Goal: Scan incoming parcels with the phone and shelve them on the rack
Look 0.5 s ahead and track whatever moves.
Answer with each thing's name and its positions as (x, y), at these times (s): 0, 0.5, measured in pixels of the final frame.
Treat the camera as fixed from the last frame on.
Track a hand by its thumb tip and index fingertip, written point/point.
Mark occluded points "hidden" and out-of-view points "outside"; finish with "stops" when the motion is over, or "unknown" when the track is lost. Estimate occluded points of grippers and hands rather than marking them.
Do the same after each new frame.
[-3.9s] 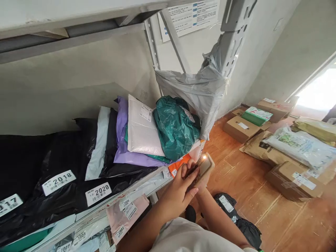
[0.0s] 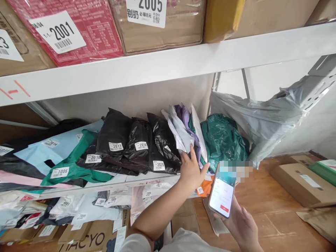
smartphone: (223, 190) (239, 201)
thin black mailer: (185, 127) (180, 143)
light grey poly mailer: (181, 131) (171, 132)
white poly mailer: (174, 132) (165, 139)
left hand: (206, 162)/(189, 145) (172, 154)/(172, 156)
right hand: (243, 205)/(227, 189) (260, 213)/(241, 195)

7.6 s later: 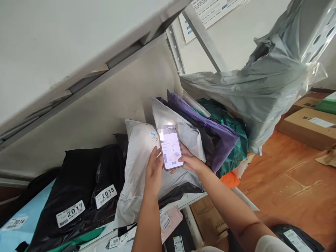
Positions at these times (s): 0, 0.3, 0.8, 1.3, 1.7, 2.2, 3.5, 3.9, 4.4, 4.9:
left hand: (162, 157)/(158, 146) (166, 156)/(166, 144) (170, 159)/(166, 145) (167, 159)/(168, 148) (167, 155)/(167, 147) (171, 160)/(168, 147) (173, 162)/(168, 148) (174, 162)/(168, 148) (169, 161)/(168, 148) (168, 160)/(167, 147)
right hand: (177, 162)/(171, 139) (177, 163)/(172, 139) (176, 162)/(172, 139) (176, 159)/(171, 141) (176, 160)/(169, 144) (173, 159)/(169, 149) (177, 158)/(170, 143) (178, 158)/(170, 143) (176, 161)/(168, 150) (177, 161)/(168, 151)

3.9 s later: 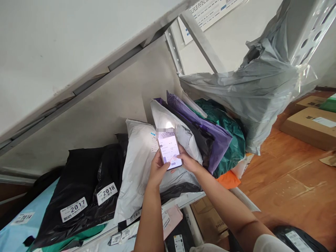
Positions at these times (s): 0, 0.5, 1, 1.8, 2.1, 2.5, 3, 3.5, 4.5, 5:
left hand: (172, 161)/(167, 148) (167, 161)/(166, 148) (166, 159)/(166, 147) (166, 158)/(166, 148) (166, 161)/(166, 148) (166, 163)/(166, 148) (170, 155)/(167, 150) (167, 157)/(166, 149) (157, 166)/(151, 159) (158, 168)/(155, 161)
right hand: (175, 158)/(168, 143) (174, 160)/(167, 149) (175, 160)/(167, 150) (175, 160)/(168, 149) (174, 160)/(167, 150) (174, 160)/(167, 149) (174, 159)/(166, 152) (174, 154)/(167, 154) (177, 157)/(167, 149) (175, 166)/(169, 144)

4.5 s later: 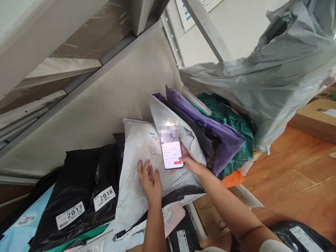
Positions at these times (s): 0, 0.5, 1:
smartphone: (171, 147) (170, 150) (172, 223)
left hand: (156, 169)/(150, 161) (157, 171)/(154, 164) (147, 168)/(150, 155)
right hand: (177, 160)/(166, 151) (175, 170)/(168, 145) outside/(166, 195)

